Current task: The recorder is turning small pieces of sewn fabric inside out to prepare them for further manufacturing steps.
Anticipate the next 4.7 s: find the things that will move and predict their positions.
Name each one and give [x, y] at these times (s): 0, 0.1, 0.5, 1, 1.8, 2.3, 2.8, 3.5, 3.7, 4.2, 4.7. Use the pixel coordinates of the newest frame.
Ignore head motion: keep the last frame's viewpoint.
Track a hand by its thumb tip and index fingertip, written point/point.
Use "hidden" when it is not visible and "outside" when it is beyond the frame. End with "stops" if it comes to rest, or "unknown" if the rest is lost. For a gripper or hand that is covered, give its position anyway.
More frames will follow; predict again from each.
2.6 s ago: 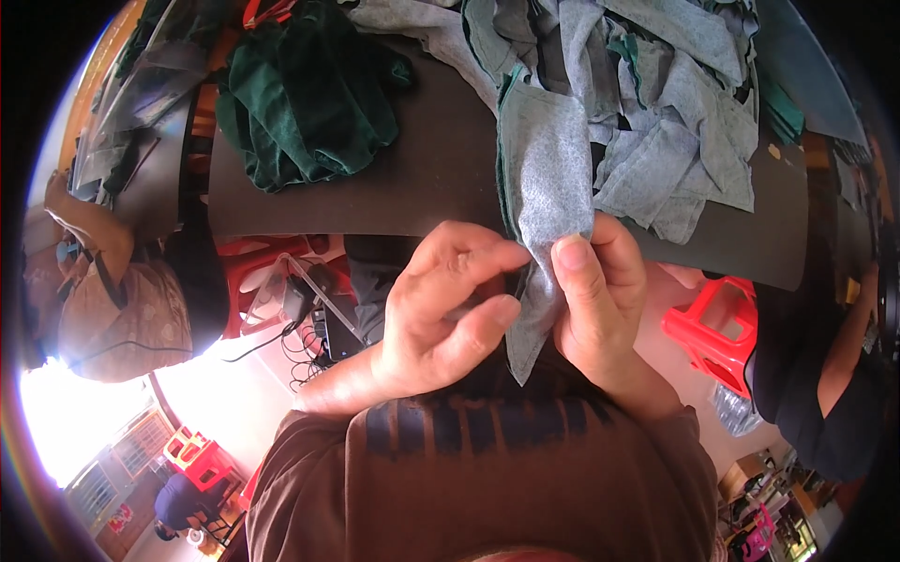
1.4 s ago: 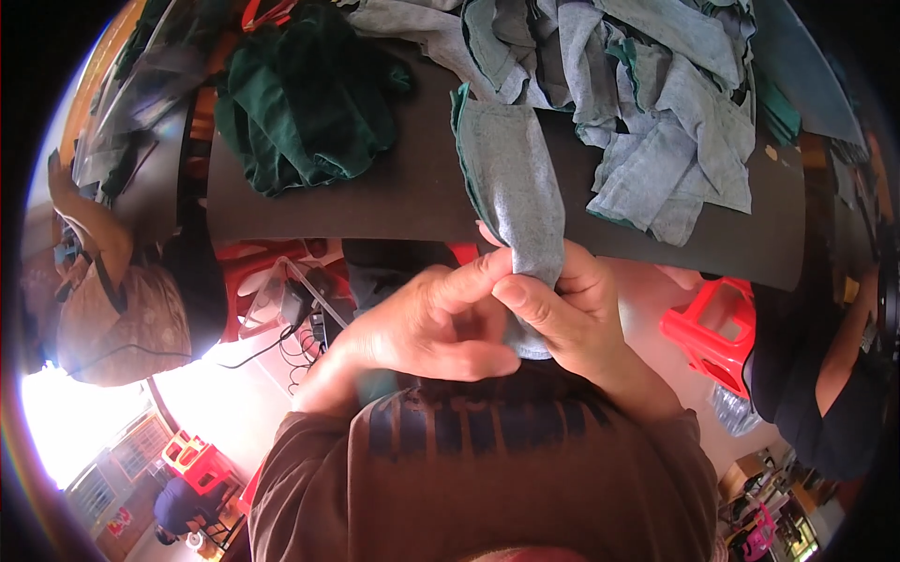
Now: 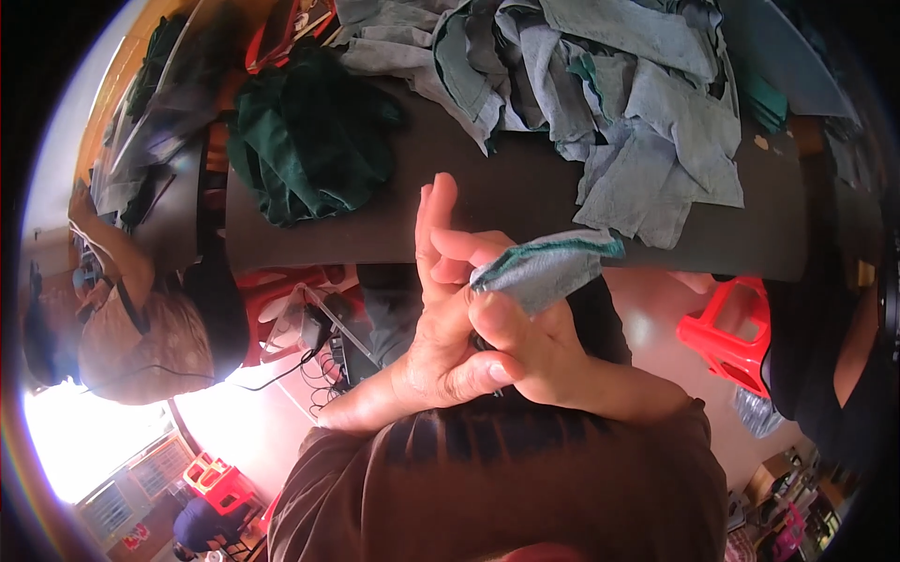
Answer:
sewn green fabric strip with grey backing: [523, 275] [521, 280] [515, 284] [505, 278] [488, 269] [503, 295] [494, 299] [483, 310] [487, 308] [487, 294] [498, 297]
left hand: [521, 389]/[537, 269] [516, 375]/[533, 260] [521, 374]/[535, 271] [483, 335]/[536, 275] [479, 285]/[499, 222] [508, 333]/[533, 301] [514, 346]/[536, 298] [507, 351]/[520, 311] [503, 333]/[512, 306] [475, 289]/[480, 269] [510, 291]/[502, 273]
right hand: [492, 323]/[462, 247] [492, 325]/[465, 242] [567, 256]/[490, 229] [502, 310]/[456, 241] [465, 311]/[454, 231] [508, 320]/[473, 241] [550, 328]/[506, 236] [513, 318]/[509, 275] [518, 323]/[519, 283] [511, 318]/[518, 299] [519, 327]/[516, 289]

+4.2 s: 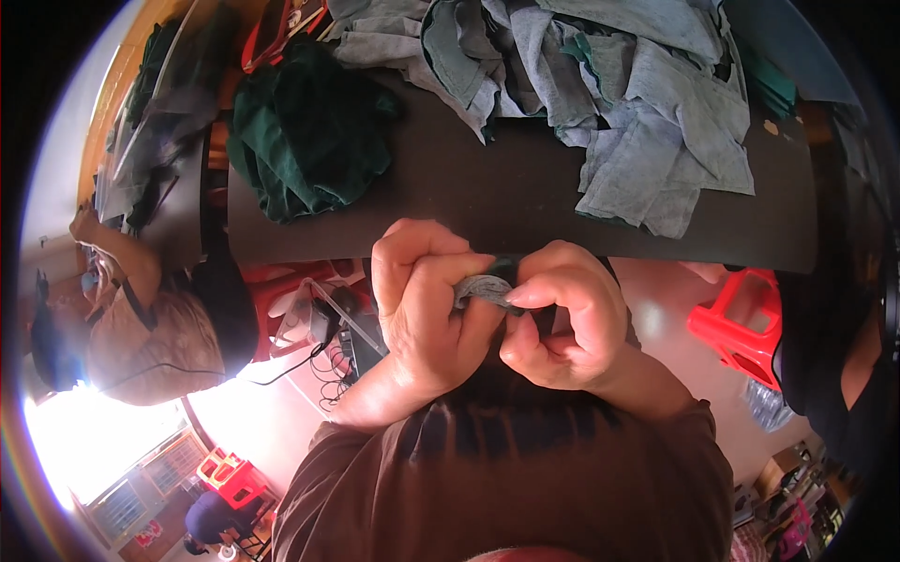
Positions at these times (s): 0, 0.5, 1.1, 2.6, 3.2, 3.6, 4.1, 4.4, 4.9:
sewn green fabric strip with grey backing: [487, 288] [498, 291] [477, 324] [507, 275] [507, 271] [521, 273] [565, 286] [584, 263] [581, 242]
left hand: [476, 282]/[479, 262] [510, 285]/[503, 266] [497, 319]/[475, 289] [471, 269]/[485, 240] [382, 279]/[407, 280] [450, 310]/[468, 222] [423, 263]/[460, 240] [483, 290]/[514, 277] [523, 294]/[554, 264]
right hand: [511, 313]/[517, 293] [520, 322]/[514, 284] [503, 339]/[499, 324] [537, 293]/[569, 249] [587, 259]/[573, 240] [597, 250]/[572, 244] [597, 241]/[563, 190] [636, 259]/[593, 234] [625, 221]/[578, 223]

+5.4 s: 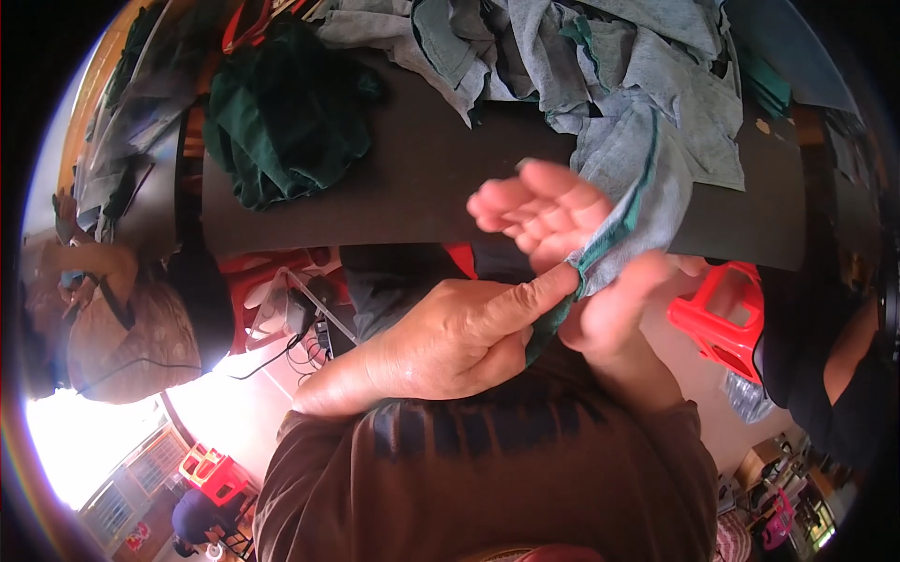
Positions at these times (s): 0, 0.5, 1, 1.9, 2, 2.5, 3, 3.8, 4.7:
sewn green fabric strip with grey backing: [598, 253] [601, 259] [537, 243] [506, 333] [481, 356] [424, 419] [412, 359] [504, 412] [674, 258]
left hand: [513, 338]/[581, 269] [549, 369]/[587, 279] [495, 388]/[543, 275] [464, 380]/[518, 352] [432, 412]/[495, 401] [364, 433]/[401, 456] [397, 398]/[438, 401] [528, 484]/[533, 455] [658, 254]/[714, 231]
right hand: [686, 265]/[524, 171] [580, 304]/[470, 237] [549, 259]/[475, 253] [523, 366]/[463, 280] [487, 386]/[427, 321] [389, 466]/[343, 386] [405, 411]/[345, 338] [536, 415]/[534, 436] [685, 318]/[739, 315]

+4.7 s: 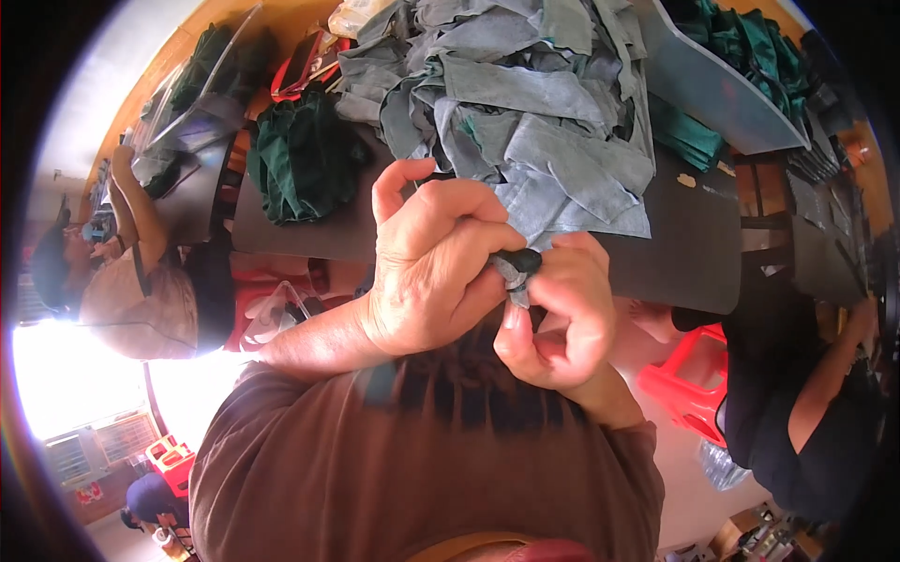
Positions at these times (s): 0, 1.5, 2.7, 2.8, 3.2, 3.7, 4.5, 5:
sewn green fabric strip with grey backing: [515, 268] [364, 181] [338, 172] [330, 171] [281, 164] [299, 137] stops
sewn green fabric strip with grey backing: [404, 112] [404, 112] [404, 112] [404, 112] [404, 112] [404, 112] [404, 112] [426, 88]
left hand: [487, 260]/[510, 237] [346, 204]/[355, 172] [281, 148]/[298, 161] [272, 140]/[293, 154] [257, 129]/[252, 124] [330, 150]/[313, 106] [361, 177]/[367, 126] [394, 112]/[396, 91]
right hand: [510, 304]/[520, 287] [375, 183]/[381, 158] [403, 173]/[393, 160] [406, 170]/[394, 161] [326, 229]/[325, 218] [317, 244]/[313, 222] [315, 265]/[297, 219] [414, 235]/[378, 203]

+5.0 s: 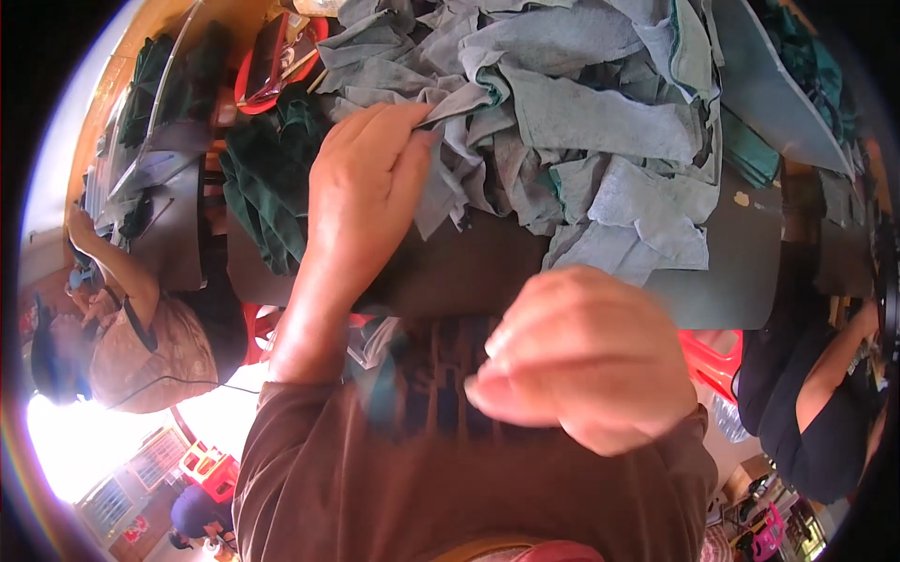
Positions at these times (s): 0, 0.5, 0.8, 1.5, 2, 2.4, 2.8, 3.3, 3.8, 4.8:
sewn green fabric strip with grey backing: [464, 101] [424, 241] [421, 228] [422, 225] [432, 235] [440, 230] [446, 207] [450, 229] [446, 221] [485, 218]
left hand: [426, 142]/[424, 110] [426, 268]/[422, 252] [412, 279]/[410, 263] [415, 281]/[404, 271] [409, 273]/[403, 266] [418, 257]/[408, 253] [436, 269]/[428, 249] [422, 262]/[404, 246] [423, 275]/[421, 261] [433, 301]/[439, 258]
right hand: [534, 410]/[496, 398] [454, 255]/[431, 205] [435, 241]/[422, 196] [424, 261]/[432, 256] [434, 263]/[439, 264] [442, 257]/[447, 259] [443, 259]/[459, 248] [454, 253]/[462, 252] [443, 254]/[451, 257] [487, 248]/[483, 247]

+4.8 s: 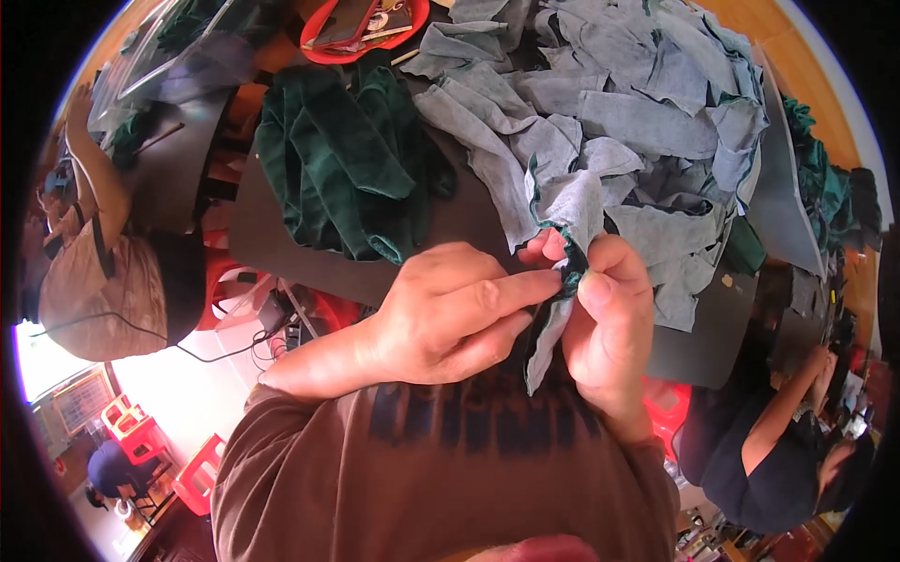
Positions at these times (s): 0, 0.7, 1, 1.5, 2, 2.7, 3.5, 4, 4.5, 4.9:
sewn green fabric strip with grey backing: [571, 253] [541, 249] [543, 240] [531, 223] [561, 235] [536, 222] [509, 261] [502, 234] [516, 249] [515, 231]
left hand: [507, 316]/[539, 279] [510, 269]/[500, 259] [521, 282]/[508, 267] [507, 282]/[532, 270] [521, 305]/[557, 271] [471, 321]/[508, 192] [480, 247]/[479, 240] [504, 275]/[493, 265] [497, 285]/[485, 275] [515, 285]/[498, 259]
right hand: [590, 281]/[577, 279] [560, 278]/[551, 280] [553, 276]/[545, 282] [546, 270]/[550, 270] [558, 270]/[574, 267] [531, 268]/[513, 241] [523, 288]/[509, 230] [528, 275]/[520, 260] [523, 279]/[528, 275] [519, 287]/[531, 275]

